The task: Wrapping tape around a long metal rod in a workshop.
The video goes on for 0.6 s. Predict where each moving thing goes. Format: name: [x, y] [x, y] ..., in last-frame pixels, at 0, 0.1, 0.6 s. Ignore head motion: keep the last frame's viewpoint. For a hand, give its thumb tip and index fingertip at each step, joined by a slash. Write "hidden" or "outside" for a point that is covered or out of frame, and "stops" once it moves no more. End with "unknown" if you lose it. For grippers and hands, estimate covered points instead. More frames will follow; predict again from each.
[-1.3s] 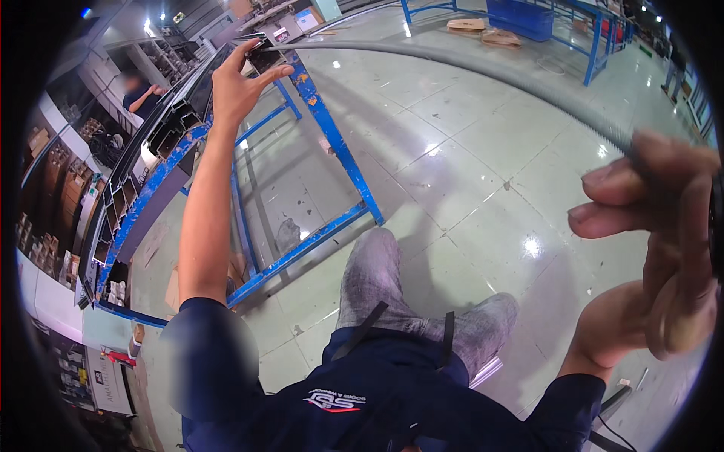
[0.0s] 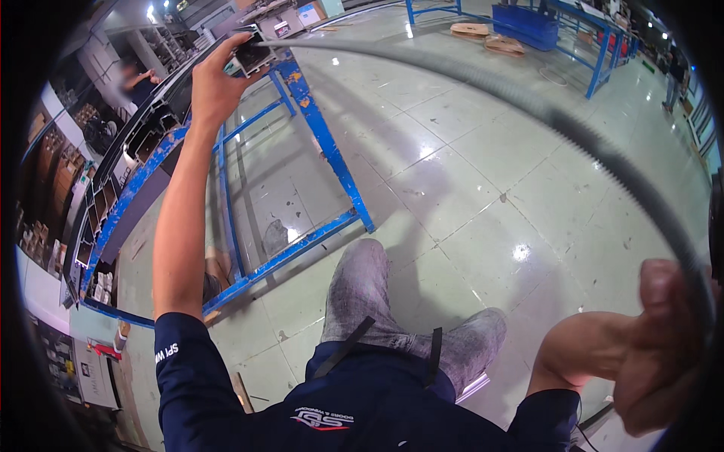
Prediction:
long thin grey metal rod: [520, 97] [541, 55] [647, 45]
left hand: [263, 65]/[253, 32] [278, 35]/outside [275, 33]/outside
right hand: [687, 329]/[677, 335] [672, 340]/[664, 343] [670, 362]/[666, 362]

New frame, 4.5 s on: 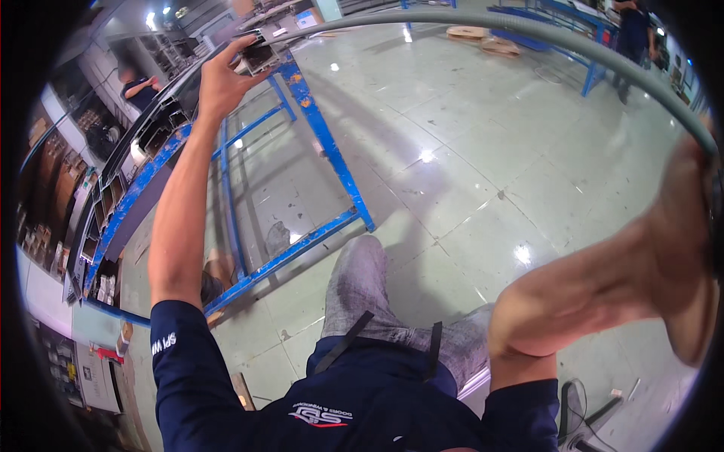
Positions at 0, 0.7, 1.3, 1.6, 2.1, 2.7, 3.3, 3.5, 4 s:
long thin grey metal rod: [520, 25] [467, 32] [429, 140] [449, 193] [390, 167] [383, 173] [410, 183] [462, 220] [445, 235]
left hand: [273, 62]/[263, 31] [281, 65]/[270, 32] [280, 76]/[264, 35] [300, 59]/[269, 38] [299, 63]/[275, 50] [283, 57]/[277, 53] [284, 54]/[279, 47] [291, 56]/[280, 46] [378, 131]/[414, 151]

